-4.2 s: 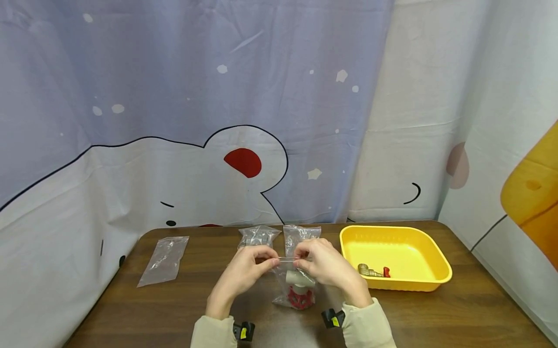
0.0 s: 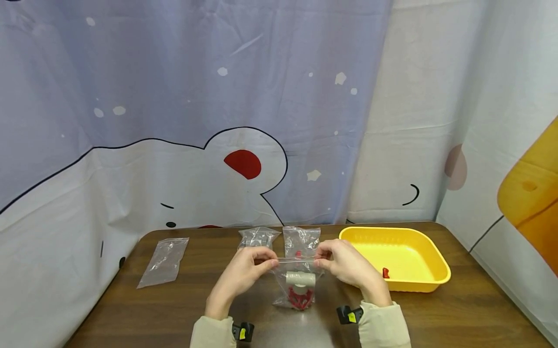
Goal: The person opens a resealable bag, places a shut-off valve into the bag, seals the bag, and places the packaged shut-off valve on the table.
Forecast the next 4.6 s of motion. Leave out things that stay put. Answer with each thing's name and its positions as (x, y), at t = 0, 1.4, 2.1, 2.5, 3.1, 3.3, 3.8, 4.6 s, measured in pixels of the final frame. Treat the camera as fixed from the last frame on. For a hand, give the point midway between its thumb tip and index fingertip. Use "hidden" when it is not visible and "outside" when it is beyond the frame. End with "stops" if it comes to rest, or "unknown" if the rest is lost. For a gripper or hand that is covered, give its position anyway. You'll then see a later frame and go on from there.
clear bag containing a white valve with red handwheel: (299, 285) (300, 285) (300, 285) (300, 286) (299, 285) (290, 282) (233, 244) (205, 251)
left hand: (278, 261) (279, 262) (278, 260) (286, 271) (292, 287) (281, 284) (232, 242) (205, 246)
right hand: (315, 262) (324, 263) (322, 263) (309, 278) (302, 284) (293, 279) (241, 243) (211, 243)

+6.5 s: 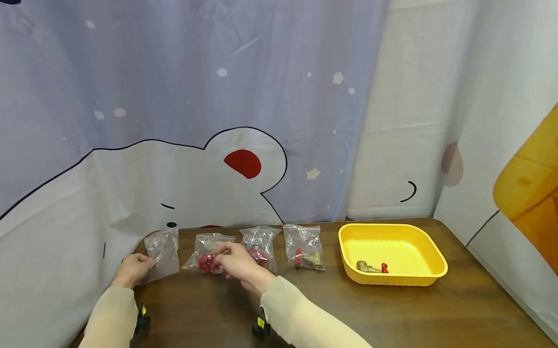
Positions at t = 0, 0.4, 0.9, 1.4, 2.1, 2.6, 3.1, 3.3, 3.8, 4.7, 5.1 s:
clear resealable bag: (161, 255) (185, 230) (253, 240) (292, 240) (280, 242) (297, 258) (296, 262) (297, 261) (296, 260) (294, 264) (291, 265)
left hand: (155, 262) (183, 236) (239, 236) (273, 232) (278, 246) (288, 262) (283, 266) (283, 266) (280, 265) (286, 264) (285, 264)
right hand: (215, 256) (227, 250) (264, 225) (302, 230) (288, 251) (295, 251) (308, 250) (307, 250) (323, 239) (373, 265) (377, 269)

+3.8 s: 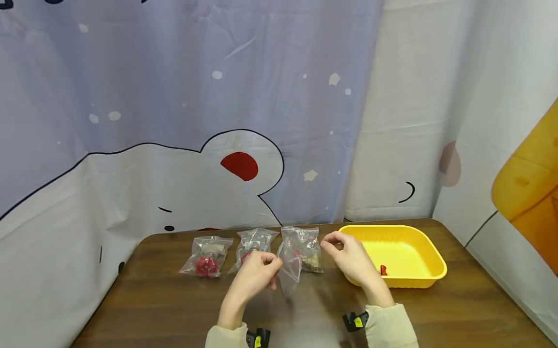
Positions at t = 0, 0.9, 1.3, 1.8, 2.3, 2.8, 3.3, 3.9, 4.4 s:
brass shut-off valve with red handwheel: (382, 271) (382, 271) (366, 272) (370, 274) (377, 267) (385, 259) (394, 261) (386, 251) (354, 234)
right hand: (321, 242) (371, 267) (376, 271) (381, 269) (381, 258) (390, 252) (392, 248) (383, 241) (356, 227)

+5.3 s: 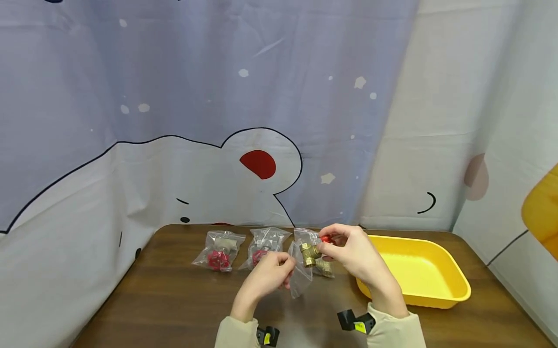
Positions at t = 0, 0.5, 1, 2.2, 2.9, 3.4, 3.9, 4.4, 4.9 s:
clear resealable bag: (300, 271) (301, 273) (299, 280) (293, 278) (298, 277) (303, 280) (306, 281) (311, 280) (312, 279)
brass shut-off valve with red handwheel: (316, 248) (311, 256) (306, 262) (291, 282) (299, 283) (304, 286) (305, 286) (308, 287) (310, 287)
left hand: (292, 266) (295, 269) (296, 268) (293, 256) (284, 249) (295, 253) (296, 255) (295, 256) (295, 260)
right hand: (315, 242) (306, 250) (301, 256) (299, 262) (302, 267) (309, 270) (315, 271) (324, 267) (326, 265)

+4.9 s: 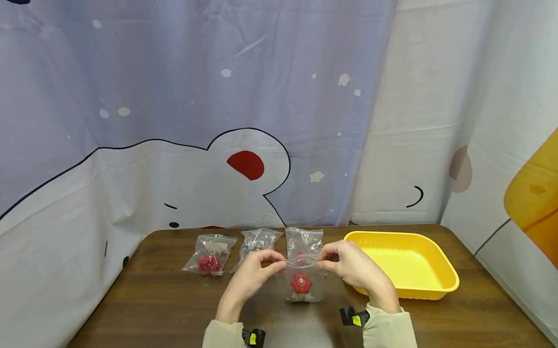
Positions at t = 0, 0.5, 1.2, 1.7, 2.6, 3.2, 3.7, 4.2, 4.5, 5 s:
right hand: (317, 264) (304, 252) (290, 261) (292, 260) (287, 264) (287, 264) (292, 265) stops

